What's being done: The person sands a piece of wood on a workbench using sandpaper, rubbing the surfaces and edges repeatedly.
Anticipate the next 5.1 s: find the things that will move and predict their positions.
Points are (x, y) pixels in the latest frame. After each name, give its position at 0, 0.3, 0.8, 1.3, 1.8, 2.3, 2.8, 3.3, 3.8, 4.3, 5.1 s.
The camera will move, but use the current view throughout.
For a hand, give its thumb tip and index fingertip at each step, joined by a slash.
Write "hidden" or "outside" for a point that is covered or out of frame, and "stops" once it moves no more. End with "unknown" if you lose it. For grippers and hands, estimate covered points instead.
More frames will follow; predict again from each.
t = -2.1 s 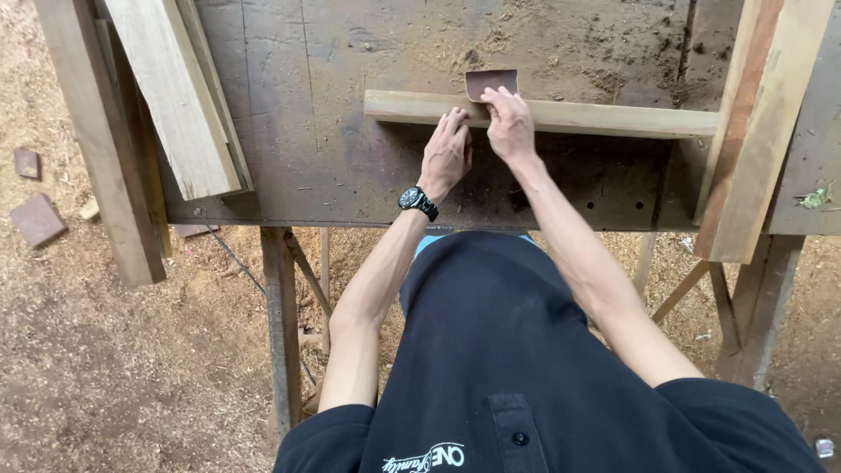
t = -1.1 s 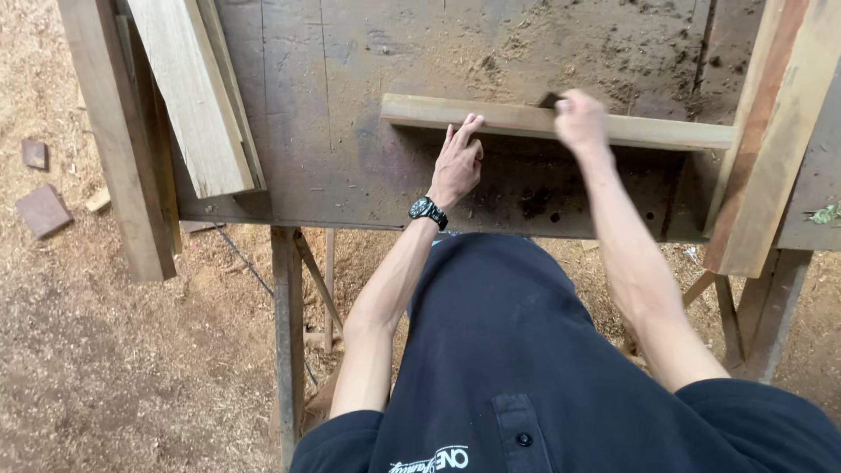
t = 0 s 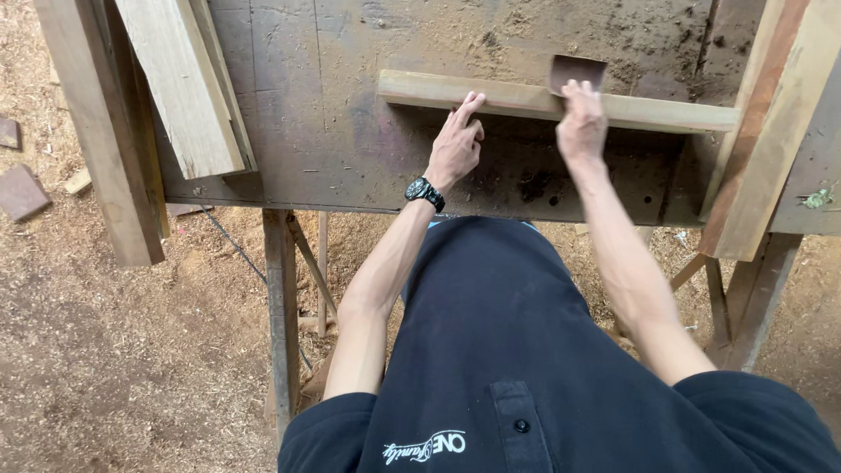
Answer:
dark brown sandpaper sheet: (577, 75) (513, 79) (497, 70) (502, 72) (489, 76) (459, 71) (468, 78) (467, 71) (472, 72) (442, 67) (378, 57)
left hand: (470, 142)/(478, 140) (470, 140)/(476, 137) (463, 126)/(468, 116) (503, 118)/(508, 78) (491, 93)/(494, 83) (447, 93)/(466, 71) (465, 105)/(480, 81) (469, 95)/(476, 75) (467, 92)/(478, 70) (442, 90)/(447, 68) (389, 73)/(394, 53)
right hand: (569, 97)/(559, 93) (522, 106)/(504, 96) (502, 96)/(491, 88) (503, 101)/(504, 82) (540, 106)/(543, 82) (541, 111)/(564, 76) (559, 107)/(581, 75) (575, 108)/(593, 81) (577, 108)/(595, 81) (575, 105)/(593, 79) (571, 102)/(588, 75)

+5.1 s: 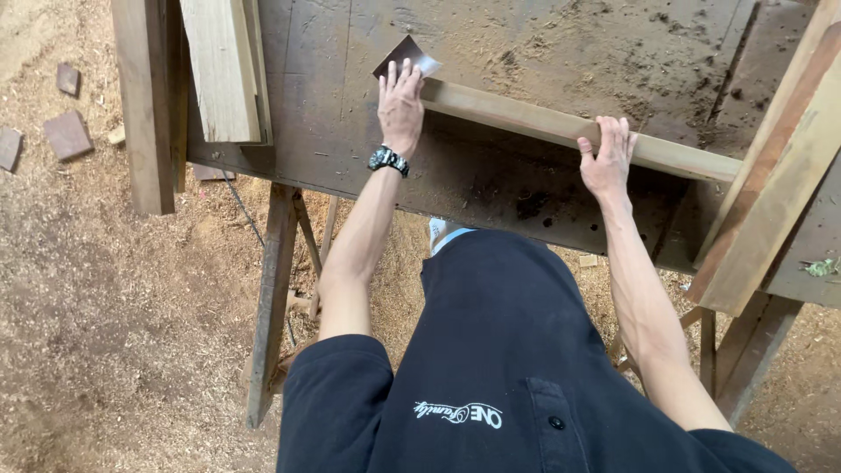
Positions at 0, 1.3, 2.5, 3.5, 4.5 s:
dark brown sandpaper sheet: (406, 63) (461, 81) (466, 100) (445, 85) (473, 88)
left hand: (413, 80)/(422, 62) (455, 102)/(468, 82) (456, 123)/(469, 100) (446, 108)/(447, 83) (477, 110)/(475, 86)

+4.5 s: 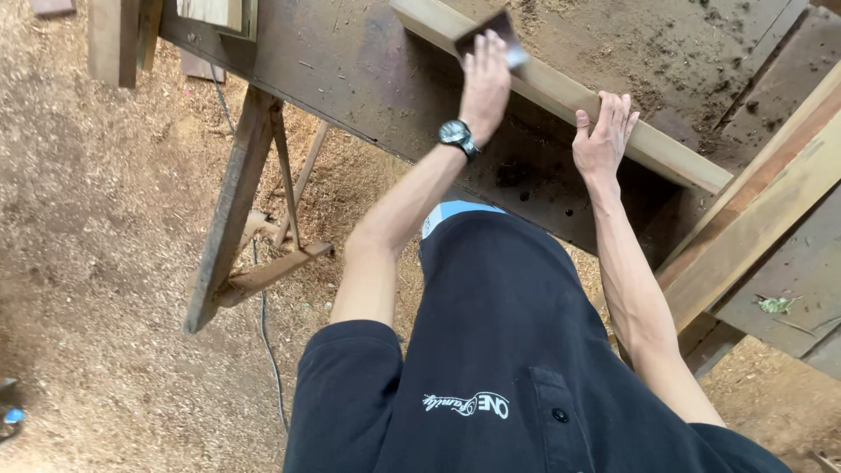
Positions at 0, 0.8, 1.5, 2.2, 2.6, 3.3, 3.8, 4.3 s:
dark brown sandpaper sheet: (490, 43) (414, 3) (508, 67) (533, 87) (581, 135) (585, 129) (609, 144) (595, 124)
left hand: (490, 71)/(492, 42) (415, 31)/outside (486, 90)/(511, 63) (502, 101)/(537, 85) (544, 155)/(587, 141) (555, 143)/(593, 131) (571, 154)/(613, 144) (563, 146)/(602, 129)
right hand: (580, 112)/(604, 93) (584, 108)/(608, 89) (589, 128)/(613, 107) (605, 148)/(625, 131) (604, 151)/(626, 134) (629, 168)/(637, 138) (649, 188)/(667, 156) (650, 188)/(667, 156)

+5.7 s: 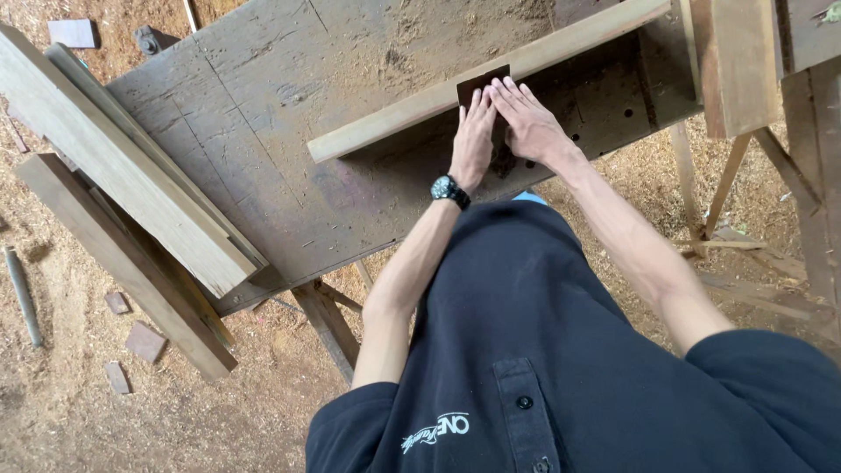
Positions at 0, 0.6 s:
left hand: (479, 132)/(492, 95) (461, 130)/(454, 97)
right hand: (513, 128)/(493, 85) (473, 110)/(461, 84)

